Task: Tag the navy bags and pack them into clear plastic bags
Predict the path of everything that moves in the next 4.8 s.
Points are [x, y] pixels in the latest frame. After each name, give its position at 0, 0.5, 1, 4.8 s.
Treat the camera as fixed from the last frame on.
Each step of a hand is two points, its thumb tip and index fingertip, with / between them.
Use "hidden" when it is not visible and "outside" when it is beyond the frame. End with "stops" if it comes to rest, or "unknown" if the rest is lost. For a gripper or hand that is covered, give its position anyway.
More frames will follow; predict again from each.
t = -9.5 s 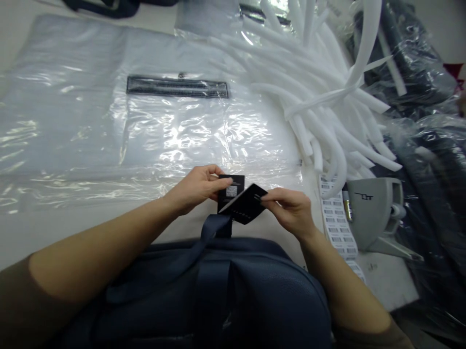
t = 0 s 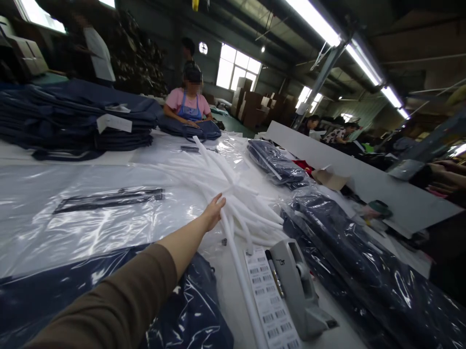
navy fabric bag: [164, 305] [164, 305] [164, 305] outside
clear plastic bag: [175, 310] [175, 310] [175, 310] outside
white foam strip: [239, 267] outside hidden hidden

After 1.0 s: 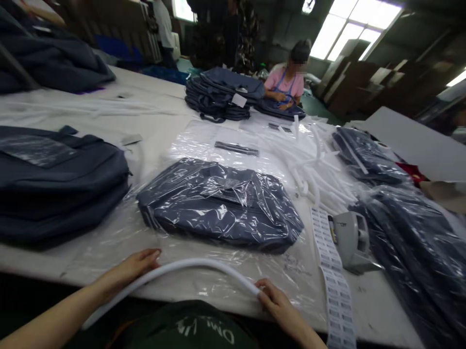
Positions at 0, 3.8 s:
left hand: [160, 256]/[158, 255] [167, 217]/[184, 205]
right hand: [258, 296]/[253, 295] [237, 250]/[241, 230]

